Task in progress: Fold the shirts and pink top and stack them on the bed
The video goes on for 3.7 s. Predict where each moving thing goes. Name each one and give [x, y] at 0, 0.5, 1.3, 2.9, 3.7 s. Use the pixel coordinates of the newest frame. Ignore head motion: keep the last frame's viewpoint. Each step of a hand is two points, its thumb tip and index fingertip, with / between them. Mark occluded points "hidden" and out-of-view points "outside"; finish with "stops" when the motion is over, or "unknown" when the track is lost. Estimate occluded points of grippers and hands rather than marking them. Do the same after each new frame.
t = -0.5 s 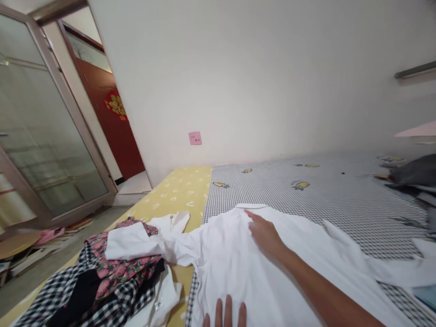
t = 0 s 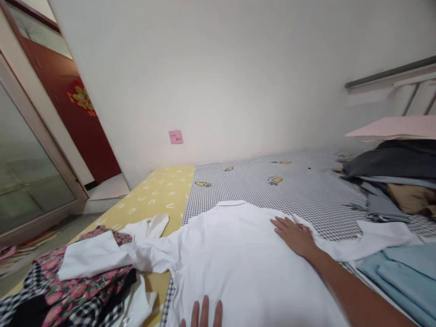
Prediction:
white long-sleeved shirt: [252, 272] [251, 279] outside [282, 326] outside
right hand: [278, 228]/[272, 222] [259, 290]/[247, 264] outside/[251, 322] outside/[245, 326] outside/[253, 325]

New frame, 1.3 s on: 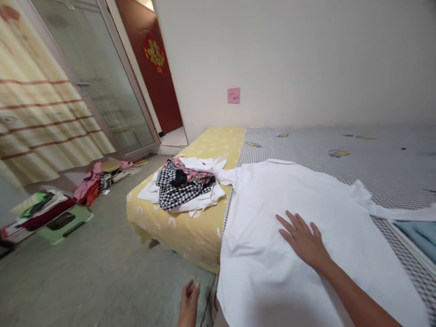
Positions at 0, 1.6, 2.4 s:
white long-sleeved shirt: [300, 236] [310, 196] [303, 258]
left hand: [193, 279]/[194, 277] [289, 157]/[283, 141] [221, 260]/[232, 260]

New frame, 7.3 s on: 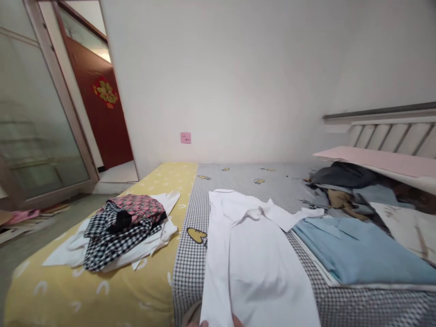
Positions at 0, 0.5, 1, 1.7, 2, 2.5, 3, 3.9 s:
white long-sleeved shirt: hidden hidden [247, 242] [247, 236] [244, 236] [252, 232] [254, 245] [259, 287]

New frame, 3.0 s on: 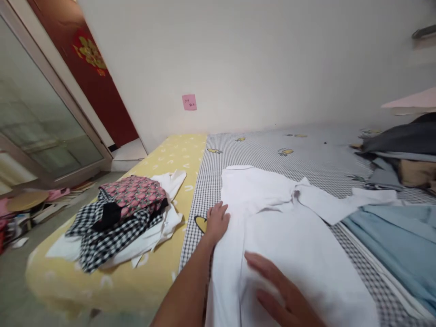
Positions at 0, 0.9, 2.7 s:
white long-sleeved shirt: [283, 245] [291, 306] [285, 236]
left hand: [227, 217]/[227, 207] outside [228, 224]/[235, 207]
right hand: [246, 274]/[237, 248] outside [363, 209]/[349, 207]

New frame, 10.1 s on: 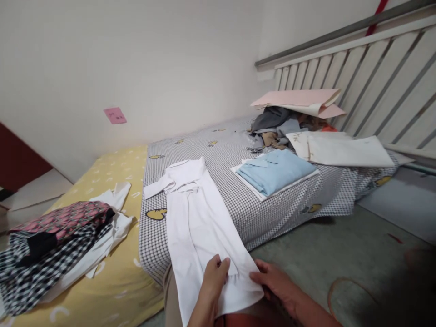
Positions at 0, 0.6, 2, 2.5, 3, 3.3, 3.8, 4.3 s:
white long-sleeved shirt: [203, 227] [199, 224] [202, 227] [197, 212] [194, 203] [190, 202] [189, 198] [188, 198]
right hand: [249, 274]/[248, 273] [263, 279]/[256, 268] unknown

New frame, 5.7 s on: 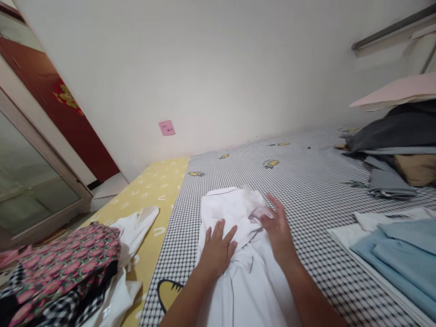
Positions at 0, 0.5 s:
white long-sleeved shirt: [242, 263] [243, 275]
right hand: [267, 211]/[273, 197] [246, 239]/[245, 219]

